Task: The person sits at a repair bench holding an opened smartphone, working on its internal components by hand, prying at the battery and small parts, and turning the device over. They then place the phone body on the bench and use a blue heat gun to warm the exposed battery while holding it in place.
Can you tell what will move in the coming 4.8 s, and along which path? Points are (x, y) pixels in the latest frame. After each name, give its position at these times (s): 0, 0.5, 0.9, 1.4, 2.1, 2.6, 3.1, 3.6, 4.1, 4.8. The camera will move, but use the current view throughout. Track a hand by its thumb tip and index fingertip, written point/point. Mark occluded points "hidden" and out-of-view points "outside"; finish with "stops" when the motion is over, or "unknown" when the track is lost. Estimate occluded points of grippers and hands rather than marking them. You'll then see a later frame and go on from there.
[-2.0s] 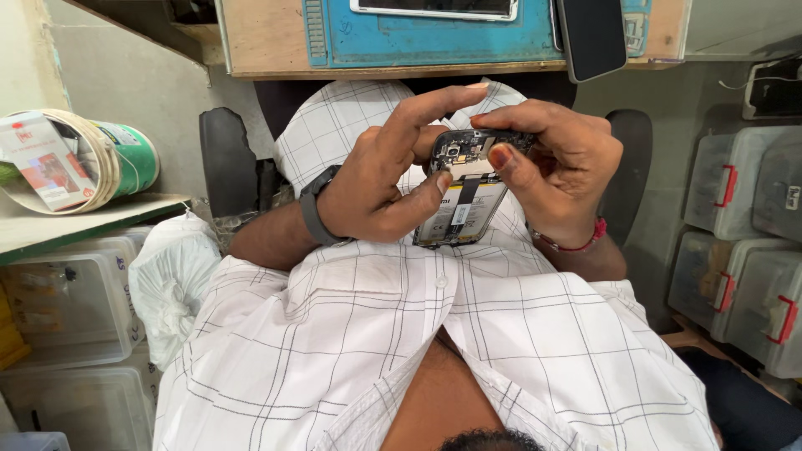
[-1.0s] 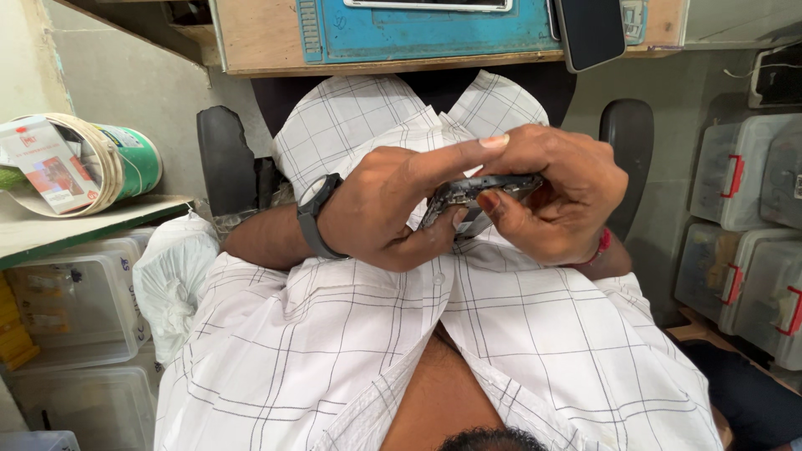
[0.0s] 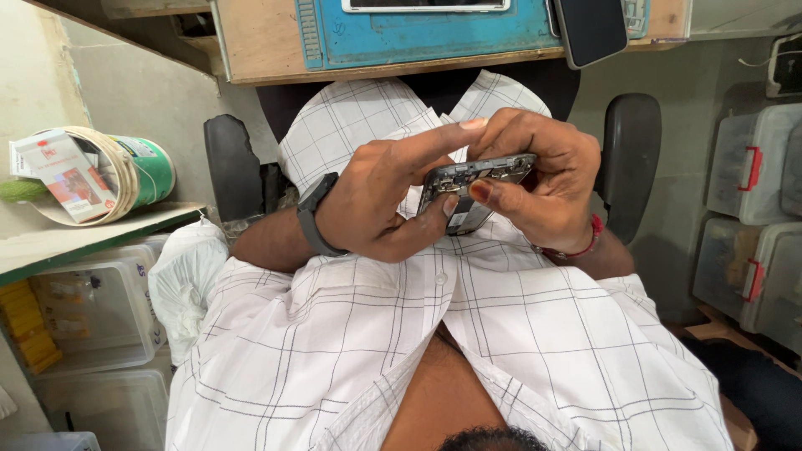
opened smartphone with exposed battery: (467, 198) (467, 194) (467, 193) (463, 197) (439, 122) (411, 174) (393, 199) (387, 177) (387, 118) (482, 135)
left hand: (449, 193)/(455, 131) (451, 188)/(461, 117) (449, 183)/(439, 87) (440, 180)/(440, 115) (384, 92)/(350, 8) (368, 198)/(381, 152) (343, 211)/(358, 187) (375, 157)/(394, 90) (334, 97)/(305, 47) (417, 173)/(414, 104)
right hand: (483, 191)/(488, 172) (476, 175)/(483, 153) (479, 171)/(483, 152) (474, 179)/(482, 156) (475, 138)/(481, 63) (448, 160)/(418, 126) (423, 184)/(403, 135) (449, 161)/(420, 136) (473, 169)/(445, 97) (519, 103)/(520, 75)

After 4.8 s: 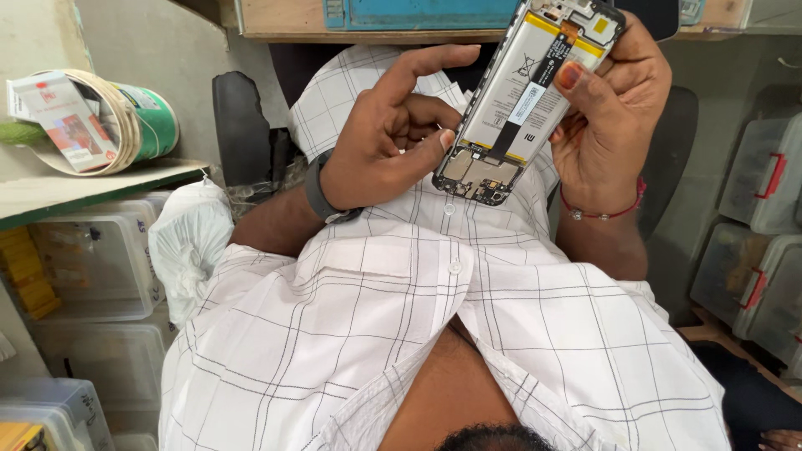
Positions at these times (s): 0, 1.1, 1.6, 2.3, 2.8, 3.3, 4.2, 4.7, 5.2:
opened smartphone with exposed battery: (526, 100) (526, 100) (524, 100) (505, 118) (498, 127) (498, 135) stops
left hand: (450, 137)/(456, 58) (441, 144)/(444, 57) (437, 142)/(442, 46) (448, 129)/(436, 38) (454, 96)/(448, 4) (466, 70)/(495, 37) (462, 68)/(482, 51) (460, 61)/(485, 35) (444, 75)/(472, 28)
right hand: (574, 66)/(579, 34) (569, 75)/(579, 35) (568, 81)/(579, 34) (537, 100)/(545, 69) (529, 110)/(539, 74) (528, 122)/(541, 78) (565, 33)/outside unknown

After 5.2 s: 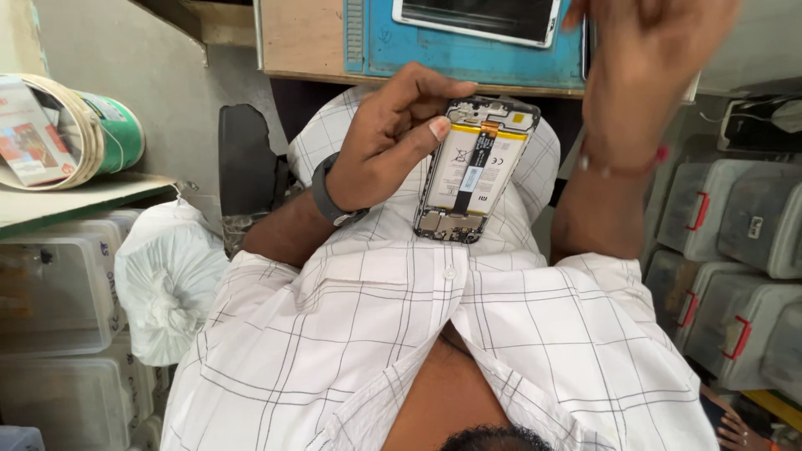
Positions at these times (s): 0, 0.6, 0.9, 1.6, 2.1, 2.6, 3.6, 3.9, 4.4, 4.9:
opened smartphone with exposed battery: (475, 169) (482, 189) (480, 184) (475, 185) (477, 187) (482, 186) (489, 197) (493, 212) (491, 226) (492, 224)
small black circuit board: hidden (540, 129) (538, 127) (499, 134) (498, 136) (508, 136) (513, 148) (502, 178) (499, 209) (500, 204)
left hand: (439, 124)/(461, 92) (465, 134)/(470, 120) (484, 132)/(467, 118) (457, 125)/(472, 116) (470, 131)/(474, 120) (487, 136)/(479, 118) (496, 157)/(494, 129) (494, 203)/(494, 164) (491, 223)/(484, 199) (491, 221)/(492, 187)

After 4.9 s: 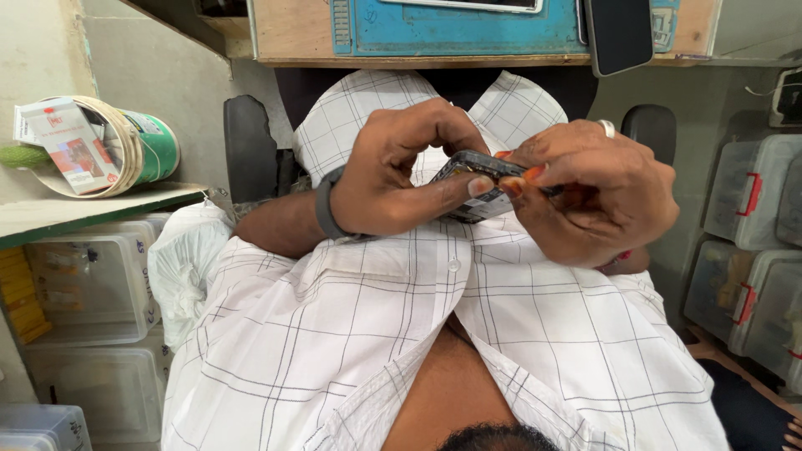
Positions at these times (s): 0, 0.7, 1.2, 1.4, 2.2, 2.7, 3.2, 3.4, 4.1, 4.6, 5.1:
opened smartphone with exposed battery: (481, 194) (483, 186) (480, 176) (481, 166) (474, 174) (474, 179) (474, 179) (473, 186) (487, 184) stops
small black circuit board: (489, 172) (493, 158) (491, 140) (493, 124) (489, 125) (492, 132) (499, 130) (502, 141) (505, 145) (498, 140) (497, 141)
left hand: (480, 190)/(477, 153) (470, 173)/(459, 157) (466, 151)/(459, 134) (466, 139)/(464, 120) (475, 149)/(464, 116) (478, 154)/(468, 129) (483, 156)/(481, 134) (484, 165)/(483, 146) (481, 174)/(472, 156) (479, 155)/(469, 143) (483, 158)/(468, 149)
right hand: (507, 179)/(540, 167) (514, 164)/(542, 143) (515, 142)/(543, 119) (514, 121)/(544, 95) (484, 133)/(520, 123) (480, 136)/(520, 129) (490, 143)/(520, 135) (486, 159)/(517, 145) (507, 159)/(536, 132) (509, 146)/(526, 132) (499, 154)/(526, 138)

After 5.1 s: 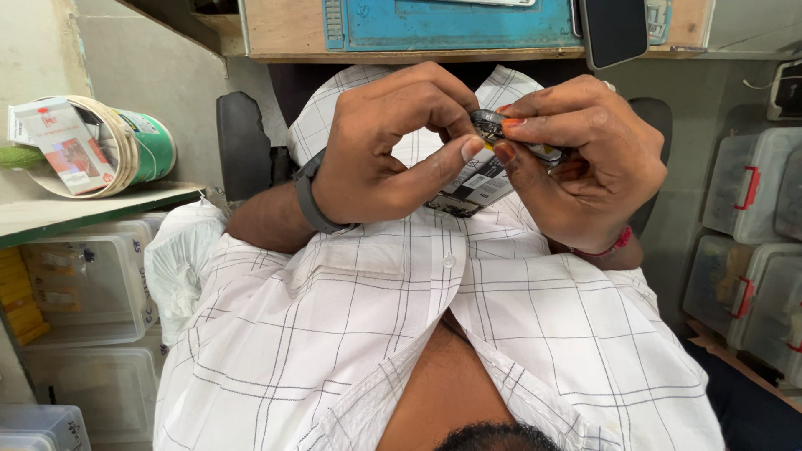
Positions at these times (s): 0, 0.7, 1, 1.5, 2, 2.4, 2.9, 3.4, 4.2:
left hand: (477, 146)/(461, 137) (476, 138)/(465, 132) (479, 140)/(464, 136) (488, 152)/(474, 135) (479, 136)/(470, 123) (474, 127)/(465, 120) (478, 127)/(462, 121) (479, 126)/(463, 120) (478, 134)/(465, 125)
right hand: (494, 142)/(520, 125) (498, 136)/(523, 123) (496, 133)/(515, 119) (489, 131)/(514, 121) (497, 126)/(521, 113) (514, 126)/(557, 97) (503, 126)/(556, 103) (505, 122)/(554, 102) (509, 119)/(558, 107)

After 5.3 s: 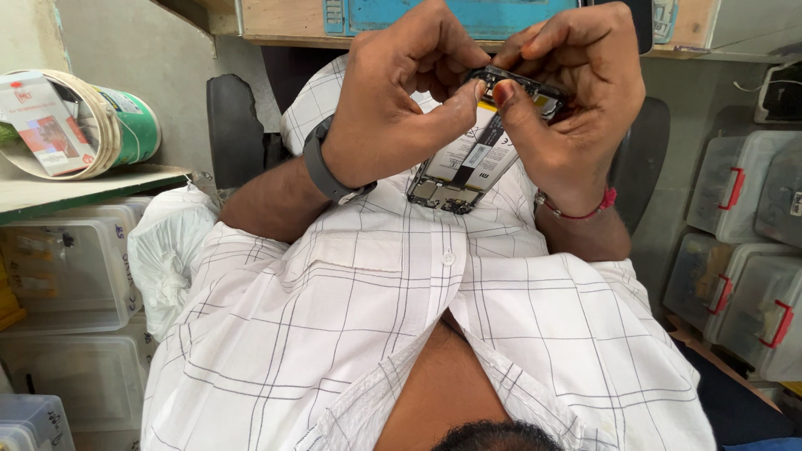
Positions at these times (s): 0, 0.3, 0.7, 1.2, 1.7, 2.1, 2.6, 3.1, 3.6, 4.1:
opened smartphone with exposed battery: (480, 144) (480, 141) (477, 139) (480, 136) (484, 138) (483, 139) (487, 120) (484, 129) stops
small black circuit board: (495, 83) (494, 79) (493, 75) (494, 73) (500, 76) (506, 84) (515, 56) hidden hidden hidden
left hand: (479, 86)/(466, 69) (478, 82)/(462, 68) (478, 82)/(460, 68) (478, 81)/(474, 59) (481, 83)/(476, 52) (480, 90)/(462, 52) (423, 125)/(442, 78) (419, 151)/(442, 95) (416, 163)/(440, 105) (420, 160)/(440, 108)
right hand: (502, 74)/(548, 46) (502, 73)/(553, 43) (501, 70)/(552, 47) (499, 71)/(548, 49) (505, 77)/(555, 58) (500, 84)/(557, 47) (512, 52)/(567, 28) (531, 64)/(579, 54) (529, 58)/(576, 39) (533, 65)/(577, 51)

